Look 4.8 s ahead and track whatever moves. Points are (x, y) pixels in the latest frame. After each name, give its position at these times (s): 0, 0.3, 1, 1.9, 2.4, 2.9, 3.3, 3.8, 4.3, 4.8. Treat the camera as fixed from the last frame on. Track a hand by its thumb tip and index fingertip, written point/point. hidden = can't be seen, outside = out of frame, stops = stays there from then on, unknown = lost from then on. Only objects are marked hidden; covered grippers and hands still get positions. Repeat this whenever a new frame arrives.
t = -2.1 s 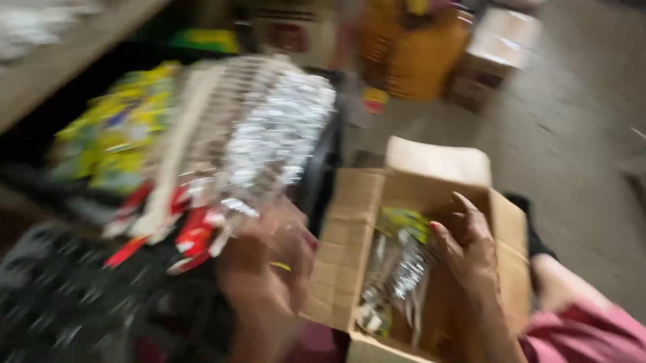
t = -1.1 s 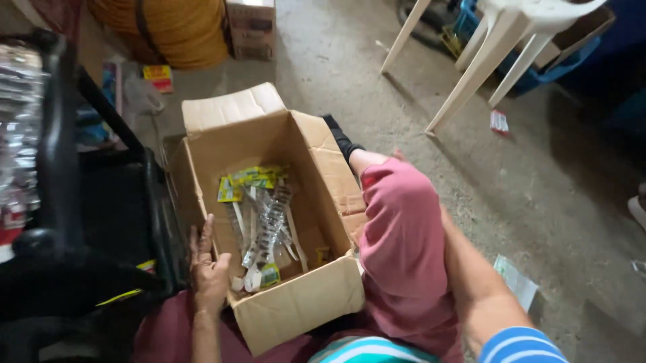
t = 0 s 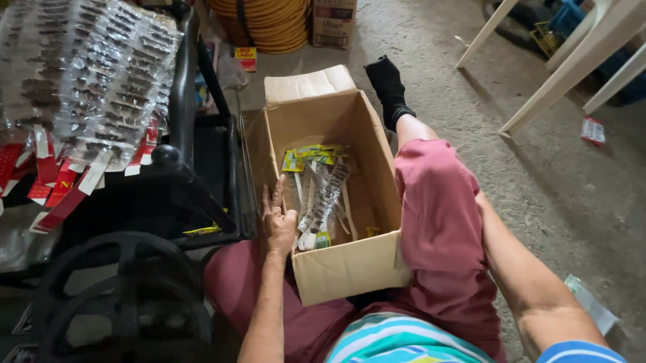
open cardboard box: (331, 179) (335, 177) (329, 186) (323, 189) (335, 193) stops
bunch of clear sachet strips with white tabs: (326, 197) (326, 197) (326, 197) (317, 195) (328, 167) (325, 190) (323, 181) (320, 168) (312, 180) (312, 181)
left hand: (289, 212)/(280, 177) (291, 212)/(283, 176) (298, 226)/(280, 192) (330, 215)/(325, 197) (325, 176)/(314, 154) (298, 178)/(297, 171) (325, 182)/(320, 171) (319, 181)/(316, 175) (300, 177)/(295, 170) (310, 177)/(304, 167)
right hand: (483, 160)/(477, 161) (473, 169)/(469, 172) (383, 182)/(376, 155) (383, 179)/(380, 149) (352, 142)/(350, 138) (327, 175)/(323, 172) (336, 154)/(323, 161) (327, 170)/(323, 167) (325, 173)/(319, 168) (320, 184)/(314, 176)

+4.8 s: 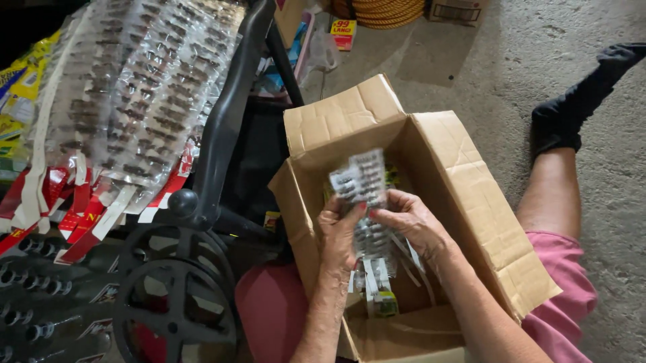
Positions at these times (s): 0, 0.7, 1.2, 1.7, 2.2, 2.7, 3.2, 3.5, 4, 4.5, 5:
bunch of clear sachet strips with white tabs: (365, 207) (379, 204) (390, 190) (401, 196) (401, 192) (394, 180) (321, 172) (295, 172) (16, 45) hidden hidden
left hand: (363, 203)/(358, 190) (362, 205)/(368, 193) (389, 231)/(392, 223) (394, 248)/(401, 235) (387, 230)/(391, 213) (369, 222)/(357, 197) (316, 221)/(309, 201) (270, 246)/(266, 201) (40, 103)/outside (246, 153)/(231, 128) (369, 218)/(345, 215)
right hand: (374, 212)/(369, 198) (384, 200)/(378, 186) (397, 192)/(399, 182) (416, 182)/(414, 165) (415, 187)/(411, 170) (410, 186)/(413, 185) (333, 170)/(330, 150) (303, 166)/(296, 141) (49, 15)/(63, 7) (375, 181)/(377, 181) (369, 223)/(382, 210)

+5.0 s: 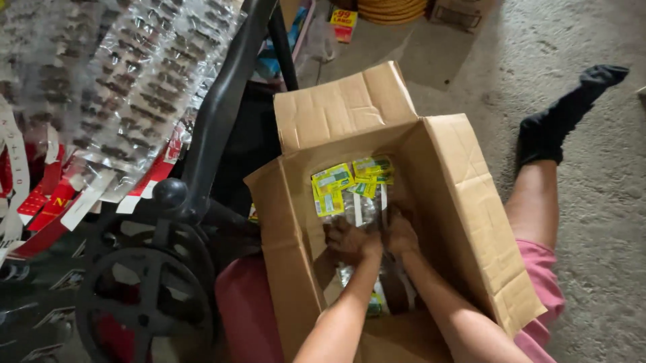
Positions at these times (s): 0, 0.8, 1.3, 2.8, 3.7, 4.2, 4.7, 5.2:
bunch of clear sachet strips with long white tab: (365, 217) (393, 194) (375, 210) (374, 224) (391, 251) (402, 235) (390, 234) (385, 227)
left hand: (381, 225)/(355, 219) (356, 200)/(370, 198) (364, 225)/(366, 217) (361, 220)/(363, 214) (374, 241)/(376, 222) (389, 229)/(385, 216) (385, 227)/(389, 213) (369, 216)/(362, 187)
right hand: (378, 228)/(391, 215) (401, 205)/(394, 194) (416, 207)/(387, 199) (392, 239)/(387, 233) (393, 248)/(383, 239) (409, 219)/(399, 216) (405, 221)/(399, 215) (390, 252)/(384, 203)

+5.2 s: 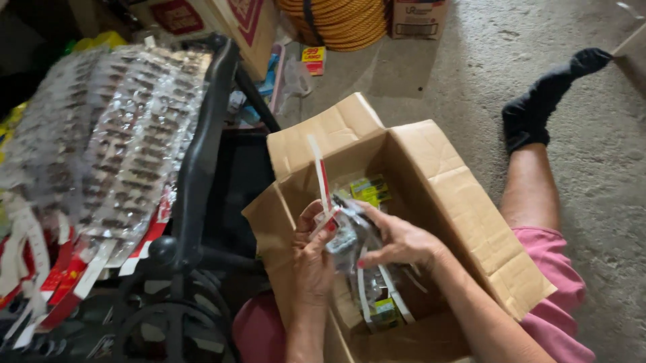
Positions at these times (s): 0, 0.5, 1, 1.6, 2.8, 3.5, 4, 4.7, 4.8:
bunch of clear sachet strips with long white tab: (348, 237) (362, 222) (355, 223) (371, 226) (382, 231) (351, 219) (262, 157) (114, 125) (119, 125)
left hand: (330, 229)/(320, 204) (290, 258)/(325, 241) (358, 275)/(350, 242) (373, 268)/(370, 257) (377, 293)/(365, 263) (332, 284)/(332, 253) (199, 282)/(184, 220) (109, 188)/(31, 130) (113, 190)/(42, 129)
right hand: (358, 259)/(345, 215) (351, 221)/(338, 204) (377, 208)/(357, 212) (376, 210)/(366, 211) (375, 215)/(369, 201) (355, 243)/(341, 201) (221, 192)/(206, 156) (103, 164)/(54, 121) (110, 168)/(68, 135)

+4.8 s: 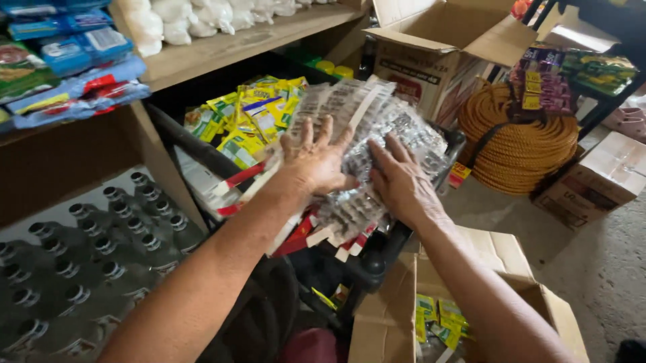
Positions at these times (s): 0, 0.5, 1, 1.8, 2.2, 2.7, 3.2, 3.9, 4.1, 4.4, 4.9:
bunch of clear sachet strips with long white tab: (353, 139) (341, 141) (329, 144) stops
bunch of clear sachet strips with red tab: hidden hidden hidden (466, 360) outside outside (495, 356) outside outside outside (522, 362)
left hand: (360, 187)/(351, 122) (361, 182)/(346, 114) (484, 329)/(498, 294) outside outside (475, 355)/(480, 351) (468, 328)/(483, 329) outside outside outside outside
right hand: (375, 174)/(375, 139) (389, 162)/(389, 132) (509, 277)/(518, 257) (507, 358)/(493, 356) (526, 359)/(500, 351) outside/(499, 349) outside/(506, 341) (551, 362)/(503, 350) outside/(512, 346) outside/(532, 341) outside/(533, 342)

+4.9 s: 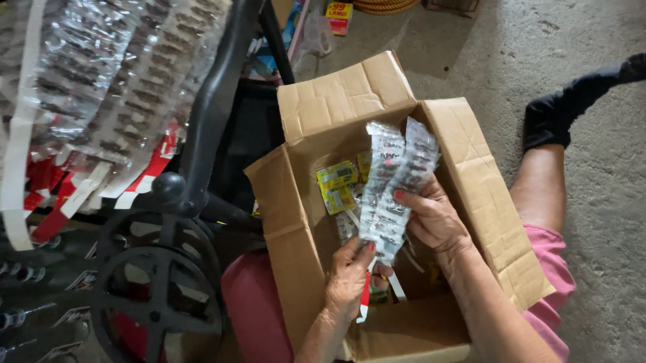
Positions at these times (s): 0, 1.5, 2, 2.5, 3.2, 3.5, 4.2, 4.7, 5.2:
bunch of clear sachet strips with red tab: (396, 190) (371, 208) (282, 184) (85, 52) (23, 82) (29, 64) (131, 54) stops
short clear sachet strip: hidden hidden hidden hidden hidden hidden (349, 207) (372, 208) (387, 197)
left hand: (373, 245)/(382, 240) (359, 249)/(356, 226) (247, 269)/(245, 234) (43, 209)/outside (28, 155)/(9, 124) (26, 145)/(19, 123) (347, 142)/(345, 117) (368, 223)/(350, 213) (350, 195)/(373, 189)
right hand: (398, 197)/(398, 168) (384, 187)/(376, 171) (311, 159)/(300, 136) (160, 23)/outside (72, 61)/outside (98, 68)/(60, 45) (397, 145)/(391, 144) (379, 234)/(386, 227) (396, 204)/(389, 193)

